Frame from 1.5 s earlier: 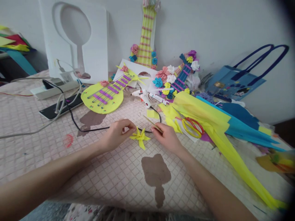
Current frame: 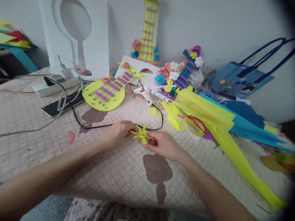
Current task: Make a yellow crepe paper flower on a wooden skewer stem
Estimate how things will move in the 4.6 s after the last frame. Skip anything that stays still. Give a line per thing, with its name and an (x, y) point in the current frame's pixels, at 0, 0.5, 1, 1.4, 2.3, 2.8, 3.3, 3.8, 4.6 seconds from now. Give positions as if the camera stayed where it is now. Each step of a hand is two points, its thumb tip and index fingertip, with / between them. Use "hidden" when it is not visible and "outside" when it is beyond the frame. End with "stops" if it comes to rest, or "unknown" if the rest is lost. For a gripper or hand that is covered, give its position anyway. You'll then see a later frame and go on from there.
yellow crepe paper flower: (142, 134) (143, 134) (145, 133) (145, 133) (149, 132) stops
wooden skewer: (152, 138) (156, 132) (162, 126) (155, 135) (160, 140) (169, 144) stops
left hand: (134, 133)/(136, 134) (129, 130)/(137, 129) (130, 130)/(134, 129) (137, 135)/(139, 136) (140, 138)/(144, 135) (141, 138)/(146, 137) (143, 139)/(146, 138) (144, 141)/(146, 140) (145, 140)/(143, 141)
right hand: (147, 145)/(151, 146) (157, 133)/(151, 133) (158, 126)/(156, 126) (155, 137)/(154, 138) (158, 142)/(158, 140) (159, 142)/(158, 142) stops

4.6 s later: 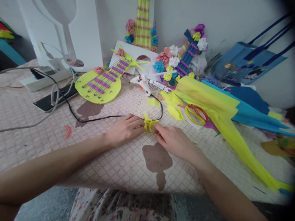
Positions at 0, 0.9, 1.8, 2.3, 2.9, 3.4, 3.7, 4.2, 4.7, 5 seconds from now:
wooden skewer: (169, 136) hidden hidden (164, 134) (161, 125) (159, 123) (160, 126) (163, 131) (165, 131) (166, 132)
left hand: (143, 131)/(142, 132) (143, 129)/(144, 129) (143, 130)/(143, 130) (142, 129)/(142, 129) (140, 122)/(141, 118) (138, 123)/(139, 124) (137, 123)/(137, 124) (136, 125)/(137, 126) (140, 132)/(143, 130) (142, 132)/(142, 133)
right hand: (158, 134)/(158, 134) (157, 133)/(156, 132) (147, 131)/(147, 130) (149, 132)/(148, 131) (156, 123)/(153, 123) (157, 126)/(155, 122) (155, 126)/(151, 125) (151, 131)/(144, 130) (148, 131)/(147, 132) (148, 133)/(148, 134)

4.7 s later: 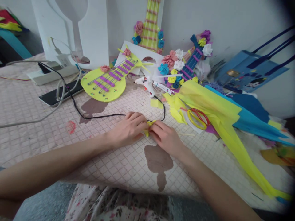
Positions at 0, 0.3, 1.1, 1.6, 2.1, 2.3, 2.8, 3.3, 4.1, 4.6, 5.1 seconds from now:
left hand: (143, 132)/(146, 130) (145, 132)/(145, 133) (146, 132)/(140, 135) stops
right hand: (151, 132)/(149, 133) (151, 133)/(150, 134) (151, 135)/(151, 138) (150, 136)/(150, 138) (150, 135)/(151, 139) (149, 135)/(150, 138) stops

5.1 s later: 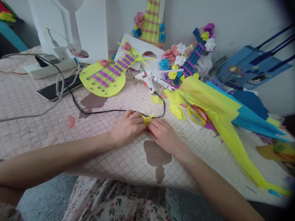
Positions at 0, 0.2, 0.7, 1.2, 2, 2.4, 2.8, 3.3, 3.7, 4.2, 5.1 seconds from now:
wooden skewer: (166, 131) (167, 133) (170, 128) (175, 129) (176, 129) (176, 129) (176, 130) (176, 129) (174, 128) (172, 129) (169, 126)
left hand: (147, 129)/(141, 131) (145, 129)/(143, 129) (147, 128)/(146, 129) (148, 128)/(146, 130) (149, 128)/(147, 130) (148, 127)/(147, 128) (147, 127)/(148, 127) (148, 126)/(147, 129) (148, 126)/(146, 128) (147, 124)/(146, 126) (144, 124)/(143, 124)
right hand: (148, 130)/(149, 132) (149, 129)/(149, 131) (155, 126)/(153, 128) (154, 128)/(152, 128) (154, 128)/(152, 129) (154, 127)/(152, 127) (154, 127)/(153, 128) (153, 128)/(151, 128) (152, 128)/(152, 128) (152, 127)/(151, 128) (148, 126)/(148, 126)

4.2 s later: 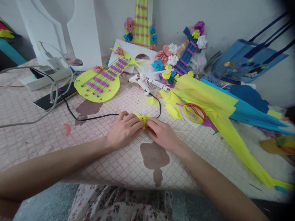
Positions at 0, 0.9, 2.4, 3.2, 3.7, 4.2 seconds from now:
yellow crepe paper flower: (143, 120) (141, 120) (141, 121) (140, 123) stops
wooden skewer: (168, 130) (165, 127) (163, 127) (162, 128) stops
left hand: (142, 127)/(141, 129) (139, 126)/(139, 127) (139, 127)/(138, 128) (138, 128)/(136, 130) stops
right hand: (147, 129)/(147, 130) (144, 129)/(143, 129) (144, 128)/(143, 130) (143, 130)/(141, 131) stops

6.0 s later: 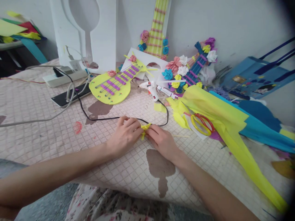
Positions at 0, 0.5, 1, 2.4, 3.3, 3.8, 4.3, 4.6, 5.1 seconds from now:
yellow crepe paper flower: (145, 129) (146, 128) (147, 127) (144, 130) (142, 131) (135, 131) (128, 130) stops
wooden skewer: (168, 135) (170, 135) (169, 135) (168, 135) (187, 134) (180, 132) stops
white hot glue gun: (150, 87) (150, 87) (150, 87) (150, 87) (150, 87) (149, 86) (149, 88) (153, 115) (143, 123)
left hand: (140, 132)/(141, 134) (143, 137)/(143, 139) (144, 140)/(142, 143) (140, 133)/(140, 135) (137, 132)/(138, 134) (128, 132)/(130, 135) (120, 128)/(125, 133) (123, 130)/(125, 134) (123, 129)/(125, 134)
right hand: (148, 135)/(145, 135) (147, 135)/(146, 136) (148, 134)/(147, 135) (147, 135)/(145, 135) (182, 130)/(181, 131) (154, 99)/(157, 94) (152, 98)/(157, 107) (160, 131)/(159, 129) (152, 137)/(158, 136)

